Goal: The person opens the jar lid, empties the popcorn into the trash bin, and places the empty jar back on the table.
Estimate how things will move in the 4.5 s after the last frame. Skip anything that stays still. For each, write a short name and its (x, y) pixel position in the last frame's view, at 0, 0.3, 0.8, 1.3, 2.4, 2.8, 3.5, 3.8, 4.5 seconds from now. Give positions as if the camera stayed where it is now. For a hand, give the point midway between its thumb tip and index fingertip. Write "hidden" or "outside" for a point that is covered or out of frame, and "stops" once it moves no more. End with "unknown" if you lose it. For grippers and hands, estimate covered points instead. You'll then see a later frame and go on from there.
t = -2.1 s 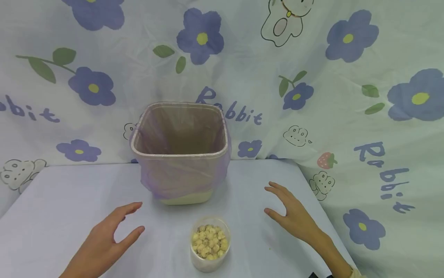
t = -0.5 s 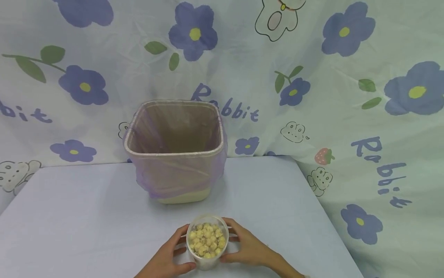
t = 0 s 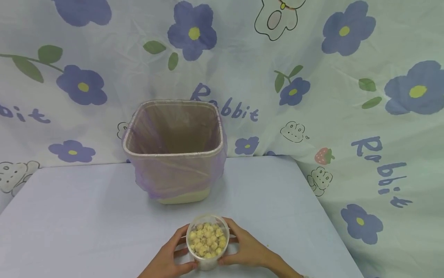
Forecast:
clear plastic jar: (207, 245) (208, 239) (211, 223) (211, 215) (211, 224) (211, 227) (210, 231) (211, 226) (217, 205)
clear round jar lid: (207, 236) (209, 231) (211, 212) (211, 204) (211, 213) (211, 218) (211, 221) (212, 216) (218, 196)
yellow popcorn: (207, 240) (208, 235) (211, 219) (211, 213) (211, 220) (211, 224) (210, 228) (211, 223) (216, 202)
left hand: (189, 242) (189, 238) (192, 224) (191, 216) (197, 214) (200, 217) (200, 220) (202, 216) (205, 197)
right hand: (208, 240) (209, 235) (211, 221) (209, 214) (206, 220) (206, 226) (203, 231) (204, 224) (209, 204)

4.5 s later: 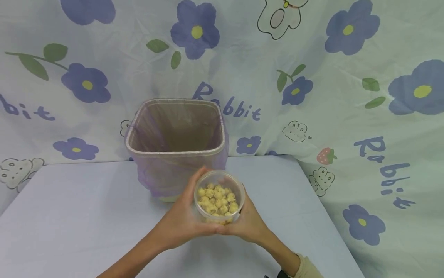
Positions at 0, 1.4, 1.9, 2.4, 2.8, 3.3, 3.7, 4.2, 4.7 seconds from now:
clear plastic jar: (218, 203) (211, 213) (210, 216) (211, 215) (210, 219) (211, 215) (210, 222) (212, 217) (214, 217)
clear round jar lid: (219, 195) (212, 201) (211, 205) (212, 204) (211, 210) (213, 205) (210, 213) (213, 208) (215, 209)
yellow popcorn: (217, 201) (210, 209) (210, 213) (211, 212) (210, 217) (211, 213) (209, 221) (212, 216) (213, 216)
left hand: (207, 195) (193, 196) (198, 202) (196, 199) (198, 208) (198, 206) (197, 212) (196, 206) (201, 208)
right hand: (211, 202) (203, 211) (202, 213) (204, 211) (203, 217) (204, 215) (202, 221) (205, 217) (206, 218)

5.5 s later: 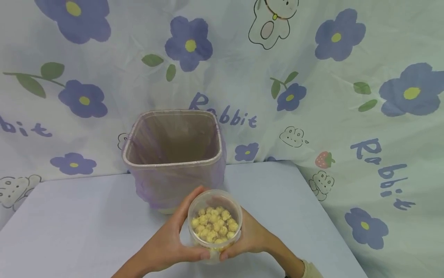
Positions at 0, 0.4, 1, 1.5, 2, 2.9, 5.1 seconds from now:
clear plastic jar: (214, 227) (214, 229) (213, 232) (216, 230) (216, 230) (214, 226) (255, 193)
clear round jar lid: (215, 218) (216, 219) (215, 223) (217, 222) (217, 220) (216, 216) (87, 243)
yellow popcorn: (214, 225) (214, 227) (213, 231) (216, 229) (216, 228) (214, 224) (254, 195)
left hand: (198, 218) (199, 219) (197, 218) (200, 218) (200, 217) (202, 216) (69, 257)
right hand: (207, 228) (208, 230) (206, 233) (209, 231) (209, 229) (208, 228) (248, 192)

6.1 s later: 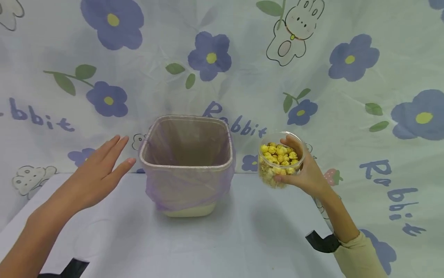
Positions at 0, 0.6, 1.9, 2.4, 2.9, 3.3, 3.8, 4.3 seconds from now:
clear plastic jar: (280, 161) (270, 142) (238, 119) (231, 122) (227, 122) (227, 120) (225, 118) (226, 113)
yellow popcorn: (278, 161) (270, 144) (238, 122) (228, 127) (223, 127) (223, 128) (213, 134) (219, 129)
left hand: (119, 149) (154, 137) unknown
right hand: (274, 156) (265, 137) (229, 120) (221, 122) (219, 123) (217, 122) (216, 120) (215, 116)

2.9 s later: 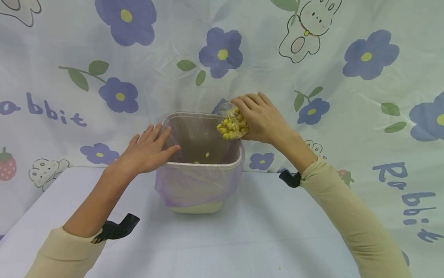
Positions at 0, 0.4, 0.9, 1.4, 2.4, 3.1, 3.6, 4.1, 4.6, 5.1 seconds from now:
clear plastic jar: (237, 120) (237, 118) (235, 116) (236, 112) (233, 106) (250, 109) (277, 133) (287, 167) (282, 192) hidden
yellow popcorn: (233, 125) (233, 126) (223, 132) (229, 127) hidden hidden hidden hidden hidden hidden
right hand: (229, 121) (227, 120) (226, 118) (225, 114) (222, 110) (248, 108) (275, 127) (284, 163) (280, 184) unknown

